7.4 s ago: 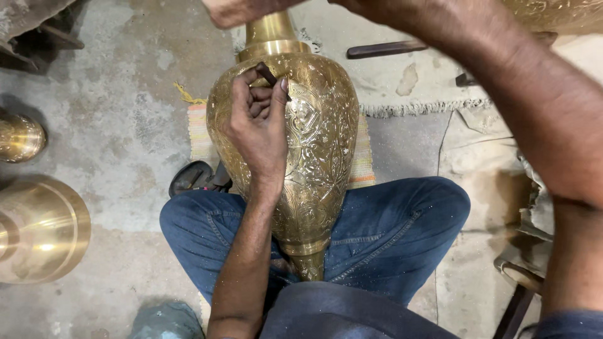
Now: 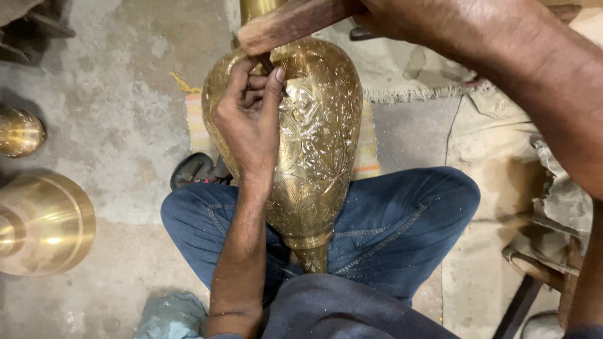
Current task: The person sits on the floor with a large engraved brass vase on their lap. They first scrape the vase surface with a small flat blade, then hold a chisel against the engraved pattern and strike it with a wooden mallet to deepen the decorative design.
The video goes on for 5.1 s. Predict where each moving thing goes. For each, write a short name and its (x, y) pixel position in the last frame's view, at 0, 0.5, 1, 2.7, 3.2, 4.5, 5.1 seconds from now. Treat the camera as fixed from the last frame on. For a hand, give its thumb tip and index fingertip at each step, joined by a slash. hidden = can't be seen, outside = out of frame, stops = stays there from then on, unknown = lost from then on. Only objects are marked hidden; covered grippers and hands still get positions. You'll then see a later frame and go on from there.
small metal chisel: (269, 66) (269, 67) (269, 67) (233, 78) (275, 81) (277, 79) (280, 79)
wooden mallet bar: hidden (298, 24) (295, 20) (307, 19) (318, 42) (328, 29) (325, 27)
left hand: (276, 77)/(261, 59) (275, 74)/(262, 58) (278, 76)/(265, 64) (244, 81)/(230, 69) (278, 92)/(268, 69) (283, 94)/(271, 67) (285, 98)/(273, 82)

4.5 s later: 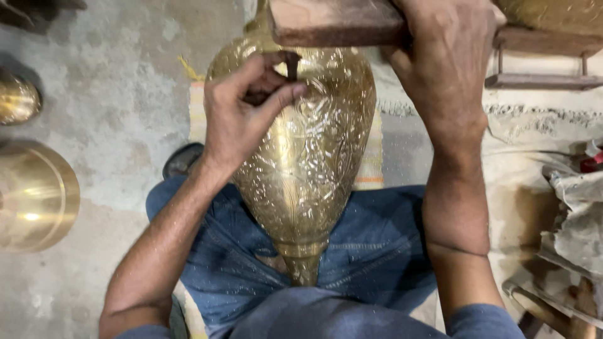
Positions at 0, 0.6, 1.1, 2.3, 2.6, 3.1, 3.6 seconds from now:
wooden mallet bar: (353, 23) (351, 19) outside (355, 11) (359, 53) (356, 36) (359, 17)
left hand: (296, 86)/(287, 56) (297, 91)/(287, 73) stops
right hand: (396, 35)/outside (375, 27)/(387, 7) (361, 36)/(362, 1) (379, 42)/(387, 19) (387, 42)/(391, 35) (372, 44)/(381, 27) (377, 40)/(390, 20)

